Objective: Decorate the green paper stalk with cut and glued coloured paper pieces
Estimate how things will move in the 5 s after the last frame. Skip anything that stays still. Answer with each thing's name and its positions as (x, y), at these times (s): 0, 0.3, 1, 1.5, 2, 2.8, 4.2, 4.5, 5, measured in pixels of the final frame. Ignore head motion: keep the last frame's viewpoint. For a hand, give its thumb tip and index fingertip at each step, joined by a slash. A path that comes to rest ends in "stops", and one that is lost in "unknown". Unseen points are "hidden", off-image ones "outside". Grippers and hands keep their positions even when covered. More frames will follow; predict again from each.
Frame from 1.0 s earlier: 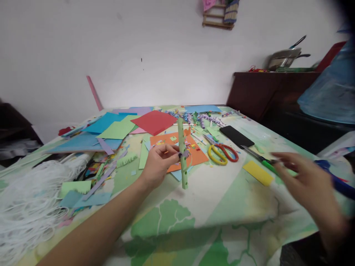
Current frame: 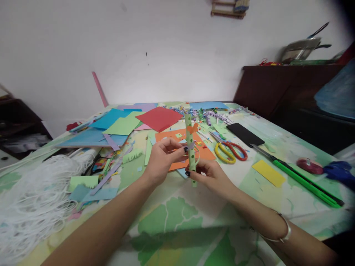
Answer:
green dotted paper stalk: (191, 150) (190, 151) (189, 152) (188, 152) (190, 152) (213, 140) (198, 160) (206, 167) (206, 167)
light blue paper piece: hidden hidden hidden hidden hidden hidden (173, 135) (179, 134) (181, 133)
left hand: (188, 148)/(182, 151) (189, 148)/(182, 151) (189, 149)/(182, 149) (189, 149)/(180, 146) (189, 148)/(183, 144) (173, 139)/(171, 141) (174, 134)/(172, 133) (180, 133)/(176, 128) (183, 136)/(176, 125)
right hand: (188, 172)/(187, 173) (188, 174)/(187, 175) (187, 175)/(187, 176) (187, 176)/(187, 178) (187, 176)/(187, 177) (197, 159)/(197, 157) (199, 161)/(204, 170) (199, 147)/(193, 136) (189, 145)/(184, 141)

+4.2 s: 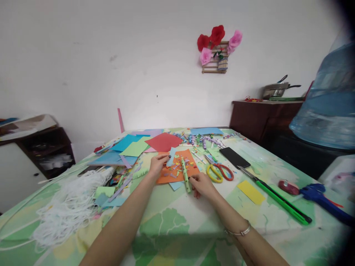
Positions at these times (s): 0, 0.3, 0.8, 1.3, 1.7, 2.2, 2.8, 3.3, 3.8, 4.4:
light blue paper piece: (171, 157) (175, 156) (177, 156) (179, 155) (181, 152) (181, 153) (180, 154) (182, 154) (182, 158) (182, 158)
left hand: (172, 156)/(171, 156) (175, 155)/(174, 152) (177, 158)/(174, 149) (178, 158)/(176, 150) (182, 161)/(180, 159) (182, 161)/(177, 154) (182, 161)/(177, 156) (183, 163)/(180, 158) (182, 166)/(179, 159) (182, 167)/(180, 160)
right hand: (191, 178)/(194, 186) (189, 166)/(185, 158) (183, 165)/(179, 162) (182, 162)/(182, 161) (183, 161)/(185, 160) (183, 161)/(186, 160) (184, 160)/(187, 159) (183, 160)/(186, 161) (184, 166)/(183, 167) (184, 167)/(181, 167)

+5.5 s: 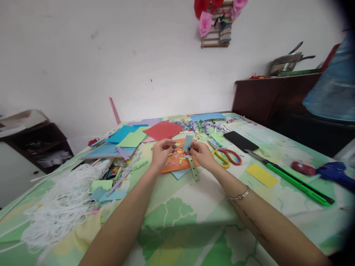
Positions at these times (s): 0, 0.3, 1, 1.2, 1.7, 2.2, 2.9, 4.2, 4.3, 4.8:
light blue paper piece: (188, 143) (188, 143) (177, 137) (178, 138) (177, 136) (177, 135) (183, 143) (195, 137) (191, 158) (191, 158)
scissors with yellow and red handles: (223, 154) (223, 154) (223, 154) (221, 155) (222, 151) (206, 143) (202, 154) (201, 145) (200, 147) (202, 145)
left hand: (175, 148)/(176, 144) (171, 147)/(175, 145) (179, 144)/(179, 145) (180, 144)/(180, 145) (178, 143)/(176, 142) (177, 142)/(175, 142) (181, 147)/(181, 151) (188, 153)/(189, 157) (189, 155)/(191, 158) (195, 163)/(192, 164)
right hand: (190, 150)/(185, 149) (189, 151)/(185, 149) (201, 143)/(201, 140) (215, 151)/(221, 146) (218, 150)/(223, 149) (204, 140)/(204, 139) (203, 169)/(202, 165) (196, 160)/(199, 153) (195, 162)/(198, 154) (198, 161)/(199, 151)

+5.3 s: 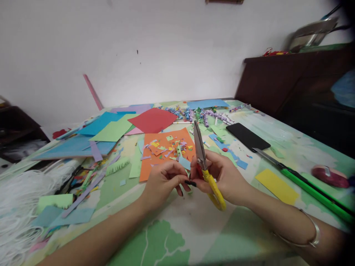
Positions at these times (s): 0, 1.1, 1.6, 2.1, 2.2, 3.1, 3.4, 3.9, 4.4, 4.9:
light blue paper piece: (185, 163) (185, 163) (188, 166) (187, 163) (189, 163) (191, 161) (193, 160) (192, 155) (168, 144) (171, 145)
scissors with yellow and red handles: (205, 171) (205, 174) (206, 155) (204, 155) (204, 156) (208, 157) (209, 156) (208, 157) (215, 161) (206, 179)
left hand: (189, 178)/(185, 179) (190, 177)/(187, 178) (178, 163)/(189, 161) (183, 158)/(182, 148) (185, 159)/(183, 147) (194, 170)/(190, 171) (192, 167)/(185, 166) (187, 167)/(186, 164) (168, 154)/(160, 144) (170, 154)/(162, 149)
right hand: (195, 188)/(195, 171) (197, 187)/(196, 173) (202, 161)/(199, 151) unknown

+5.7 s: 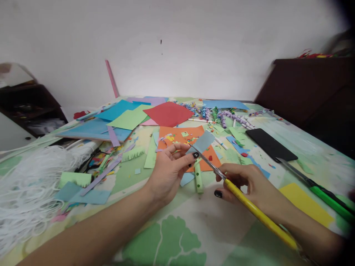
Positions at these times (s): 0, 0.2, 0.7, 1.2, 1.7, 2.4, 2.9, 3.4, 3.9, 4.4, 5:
light blue paper piece: (200, 145) (200, 145) (199, 146) (199, 145) (192, 152) (193, 149) (196, 154) stops
scissors with yellow and red handles: (228, 183) (228, 182) (228, 182) (228, 181) (230, 172) (229, 174) (223, 178) stops
left hand: (199, 155)/(188, 149) (198, 154)/(188, 149) (197, 154)/(187, 149) (197, 154)/(187, 149) (198, 154)/(192, 150) (198, 154)/(193, 151) (202, 158)/(200, 155) (201, 158)/(199, 156) stops
right hand: (215, 190)/(224, 188) (214, 189)/(223, 187) (214, 188)/(223, 188) (216, 187)/(221, 188) (219, 178)/(220, 176) (217, 179)/(225, 176) (213, 183)/(219, 173) (213, 183)/(219, 174) (213, 184)/(219, 175) (214, 183)/(220, 175) (218, 182)/(222, 176)

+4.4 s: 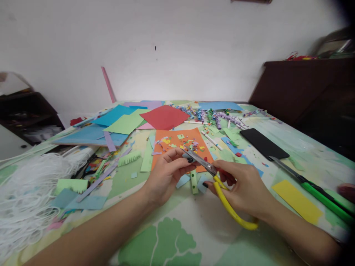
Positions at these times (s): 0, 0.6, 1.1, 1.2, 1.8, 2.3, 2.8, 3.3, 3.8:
scissors with yellow and red handles: (216, 179) (218, 178) (219, 178) (218, 178) (218, 177) (221, 171) (218, 174) (216, 177) (215, 177)
left hand: (192, 160)/(191, 156) (191, 159)/(189, 157) (189, 158)/(187, 157) (188, 157)/(186, 157) (187, 155)/(185, 155) (188, 156)/(183, 154) (191, 156)/(182, 148) (192, 161)/(182, 150) (191, 161)/(180, 151)
right hand: (207, 183)/(213, 175) (211, 182)/(216, 176) (211, 180)/(216, 176) (211, 180)/(215, 176) (211, 180)/(215, 176) (213, 174)/(216, 168) (209, 180)/(215, 172) (209, 181)/(212, 169) (209, 181)/(212, 170)

